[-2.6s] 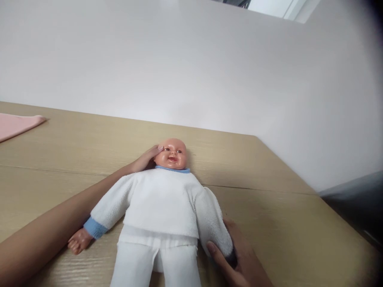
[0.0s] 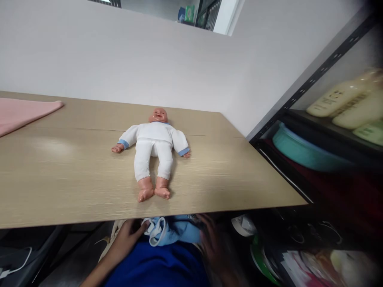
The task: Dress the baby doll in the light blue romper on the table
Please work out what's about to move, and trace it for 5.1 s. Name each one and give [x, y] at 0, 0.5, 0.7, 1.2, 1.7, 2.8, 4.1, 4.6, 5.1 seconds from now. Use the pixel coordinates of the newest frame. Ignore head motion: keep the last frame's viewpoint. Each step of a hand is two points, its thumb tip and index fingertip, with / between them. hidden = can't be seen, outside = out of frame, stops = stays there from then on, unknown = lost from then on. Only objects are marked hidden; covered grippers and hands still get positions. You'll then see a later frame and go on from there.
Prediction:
light blue romper: [172, 230] [162, 240] [157, 248] [167, 224] [162, 200] [161, 182] [158, 179] [158, 190] [156, 192]
left hand: [150, 219]/[149, 217] [129, 251]/[133, 244] unknown
right hand: [200, 230]/[197, 216] [199, 223]/[195, 221] [192, 234]/[188, 235] [170, 183]/[174, 188] [175, 188]/[181, 180] [163, 180]/[154, 164] [156, 168]/[158, 168] [148, 182]/[154, 182] [146, 183]/[148, 174]

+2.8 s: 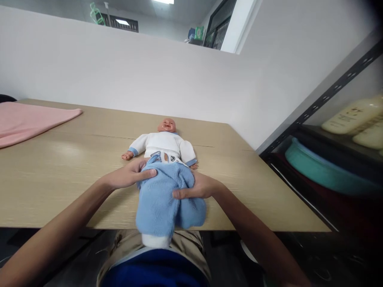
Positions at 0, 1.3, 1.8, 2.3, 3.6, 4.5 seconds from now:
light blue romper: [168, 194] [164, 190] [163, 201] [161, 203] [162, 199] [165, 180]
left hand: [159, 173]/[159, 174] [157, 186]/[151, 191] [153, 194]/[145, 186] [146, 195]/[141, 191] [144, 193]/[141, 173] [148, 178]/[148, 178]
right hand: [171, 193]/[162, 174] [163, 178]/[165, 179] [155, 192]/[160, 192] [153, 193]/[155, 184] unknown

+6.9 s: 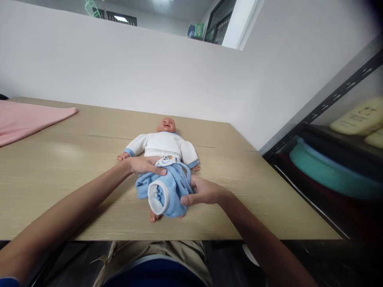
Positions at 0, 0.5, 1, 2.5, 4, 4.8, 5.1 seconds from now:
light blue romper: [166, 187] [166, 183] [170, 183] [171, 196] [165, 183] [162, 175] [164, 172]
left hand: [167, 176]/[173, 175] [150, 195]/[164, 183] unknown
right hand: [179, 200]/[173, 196] [180, 195]/[169, 188] [179, 182]/[181, 172] [179, 202]/[183, 189] [182, 170]/[181, 169] [177, 153]/[178, 154] [179, 150]/[180, 150]

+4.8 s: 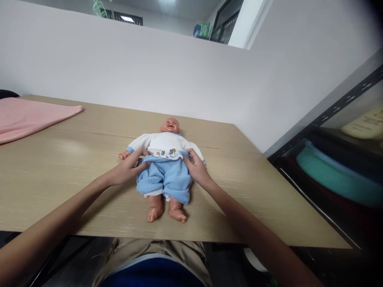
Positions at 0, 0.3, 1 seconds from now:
left hand: [151, 160]/[149, 159] [160, 149]/[154, 151] [154, 149]/[152, 154]
right hand: [180, 153]/[181, 153] [182, 149]/[183, 150] [189, 153]/[188, 159]

